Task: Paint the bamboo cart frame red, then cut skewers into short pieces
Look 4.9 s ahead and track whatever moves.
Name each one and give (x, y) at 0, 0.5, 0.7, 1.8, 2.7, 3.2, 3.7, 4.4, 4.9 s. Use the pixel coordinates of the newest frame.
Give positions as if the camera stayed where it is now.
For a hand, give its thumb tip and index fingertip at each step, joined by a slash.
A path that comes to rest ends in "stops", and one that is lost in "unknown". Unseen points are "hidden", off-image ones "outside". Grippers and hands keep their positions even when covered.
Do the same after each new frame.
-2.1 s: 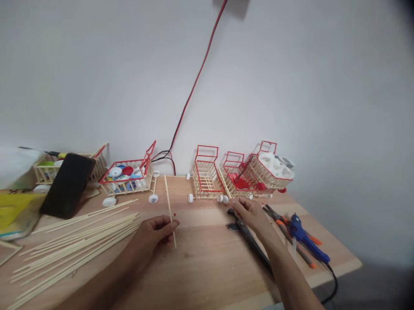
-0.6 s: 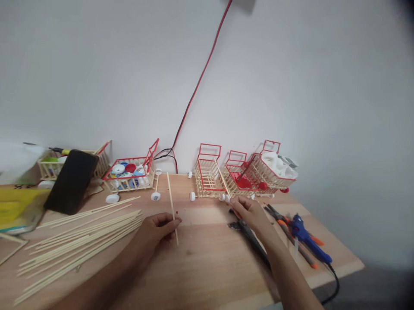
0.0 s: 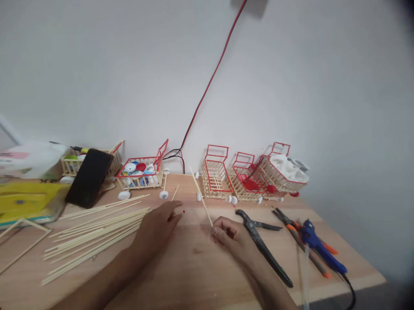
bamboo skewer: (201, 197) (192, 217) (196, 224) (233, 184) (232, 185) (232, 185) (202, 220) (196, 228) (197, 219)
left hand: (180, 217)/(182, 207) (194, 223)/(190, 240) (197, 229)/(191, 246) (190, 216)/(190, 228) (192, 219)/(191, 229) (191, 218)/(191, 229) (188, 223)/(195, 215) (189, 225)/(191, 227) (186, 222)/(188, 226)
right hand: (212, 227)/(214, 238) (212, 215)/(205, 210) (223, 198)/(217, 182) (241, 200)/(238, 205) (237, 199)/(235, 195) (238, 200)/(236, 195) (212, 229)/(203, 224) (203, 230)/(193, 229) (223, 220)/(216, 218)

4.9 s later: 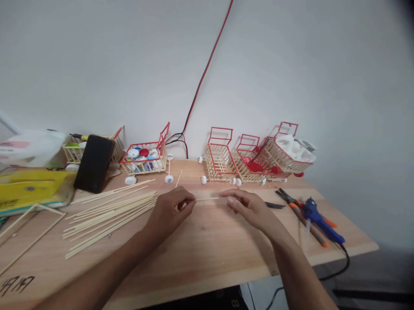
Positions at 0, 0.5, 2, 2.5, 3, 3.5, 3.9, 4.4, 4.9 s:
bamboo skewer: (204, 199) (193, 190) (164, 201) (168, 175) (170, 175) (174, 182) (173, 185) (182, 178) (184, 174)
black cutting shears: (270, 206) (270, 206) (199, 185) (205, 175) (188, 193) (185, 197) (184, 195) (198, 187) (204, 183)
left hand: (193, 202)/(195, 206) (194, 193)/(192, 199) (173, 180)/(171, 188) (170, 174)/(170, 180) (173, 174)/(169, 181) (178, 181)/(171, 185) (177, 183)/(173, 188) (159, 163)/(169, 177) (157, 164)/(167, 174)
right hand: (230, 200)/(222, 198) (307, 227)/(305, 227) (186, 202)/(185, 185) (205, 185)/(193, 189) (194, 194)/(187, 203) (190, 200)/(186, 208) (187, 203)/(193, 213) (201, 190)/(203, 202) (204, 186)/(206, 197)

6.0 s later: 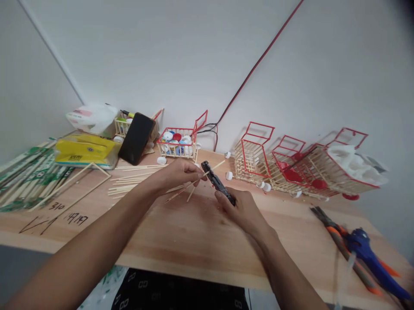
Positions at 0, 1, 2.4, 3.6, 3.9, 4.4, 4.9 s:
bamboo skewer: (192, 191) (192, 191) (199, 178) (205, 176) (204, 168) (198, 171) (229, 184)
bamboo skewer: (197, 179) (194, 182) (187, 200) (210, 162) (208, 157) (200, 161) (225, 187)
black cutting shears: (218, 183) (217, 184) (234, 204) (245, 184) stops
left hand: (205, 175)/(203, 185) (204, 177)/(207, 183) (207, 187)/(202, 194) (210, 167)/(209, 168) (208, 170)/(206, 169) (207, 174)/(200, 173) (235, 185)/(226, 183)
right hand: (215, 193)/(224, 207) (215, 193)/(223, 208) (235, 206)/(240, 230) (247, 187)/(235, 203) (245, 186)/(233, 201) (239, 187)/(231, 200) (232, 189)/(230, 198)

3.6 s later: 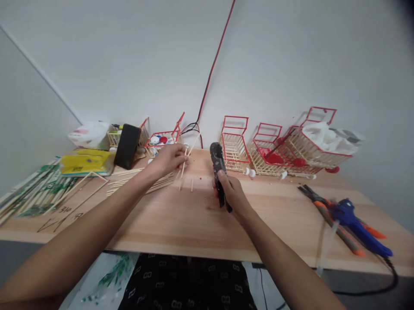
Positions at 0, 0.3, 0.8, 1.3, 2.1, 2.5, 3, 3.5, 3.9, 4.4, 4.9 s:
bamboo skewer: (184, 168) (180, 161) (176, 164) (203, 172) (203, 168) (203, 167) (203, 166) (203, 170) (181, 157) (182, 161) (192, 177)
bamboo skewer: (188, 156) (184, 152) (178, 157) (201, 175) (201, 169) (202, 169) (202, 171) (203, 175) (180, 160) (182, 165) (187, 187)
black cutting shears: (220, 171) (220, 170) (219, 171) (220, 169) (216, 172) (217, 172) (215, 174) (214, 174) (222, 168) (223, 168) (225, 183)
left hand: (188, 160)/(187, 161) (185, 162)/(184, 162) (185, 166)/(181, 167) (209, 172)/(204, 172) (211, 165)/(203, 165) (210, 166)/(205, 166) (206, 161)/(202, 168) (207, 163)/(201, 169) (185, 159)/(183, 167) (186, 163)/(184, 171) (197, 177)/(197, 183)
right hand: (220, 172)/(214, 189) (219, 172)/(214, 188) (215, 174)/(213, 187) (209, 177)/(211, 186) (208, 183)/(213, 191) (208, 184)/(213, 192) (205, 186)/(211, 193) (205, 184)/(211, 194) (214, 172)/(208, 179) (215, 172)/(209, 177) (224, 182)/(220, 198)

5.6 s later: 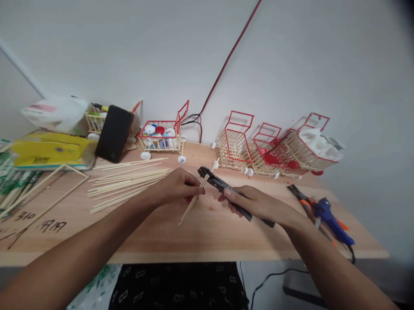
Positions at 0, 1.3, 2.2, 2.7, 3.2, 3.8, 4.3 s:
bamboo skewer: (193, 199) (195, 209) (192, 217) (185, 188) (216, 188) stops
bamboo skewer: (191, 204) (192, 213) (189, 215) (180, 186) (197, 184) stops
black cutting shears: (226, 190) (219, 195) (220, 199) (237, 165) (257, 163) (277, 161) (282, 160)
short bamboo piece: hidden hidden (201, 147) (201, 147) (201, 147) (204, 155) (208, 162)
left hand: (208, 193)/(197, 200) (203, 201)/(192, 206) (199, 205)/(192, 208) (188, 175)/(180, 181) (184, 169)/(180, 178) (203, 145)/(200, 145) (199, 160)/(197, 162)
right hand: (224, 191)/(221, 205) (218, 199)/(232, 215) (218, 202)/(234, 218) (242, 166)/(230, 186) (265, 168)/(241, 181) (286, 166)/(254, 175) (291, 166)/(256, 173)

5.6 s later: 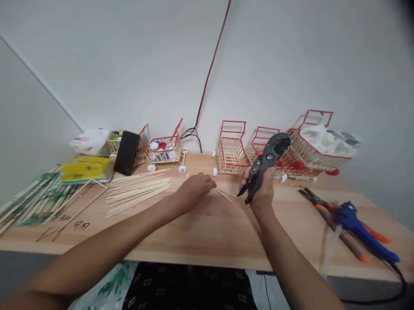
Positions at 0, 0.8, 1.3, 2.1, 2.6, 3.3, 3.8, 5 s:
bamboo skewer: (186, 177) (186, 177) (186, 177) (183, 177) (184, 171) (195, 175) (210, 169) (209, 173)
black cutting shears: (265, 162) (254, 165) (253, 164) (254, 164) (253, 164) (232, 169) (226, 174) (223, 177)
bamboo skewer: hidden hidden (183, 184) (183, 173) (183, 162) (194, 166) (208, 161) (206, 167)
left hand: (208, 190)/(213, 190) (136, 197)/(137, 203) (181, 186)/(181, 189) (184, 178)/(180, 181) (188, 176)/(186, 179) (202, 176)/(195, 176) (216, 170)/(208, 168) (209, 166)/(208, 166)
right hand: (273, 167)/(246, 178) (260, 170)/(238, 180) (259, 169)/(238, 180) (260, 169)/(238, 180) (257, 169)/(238, 179) (225, 175)/(219, 184) (216, 183)/(219, 195) (212, 189)/(215, 196)

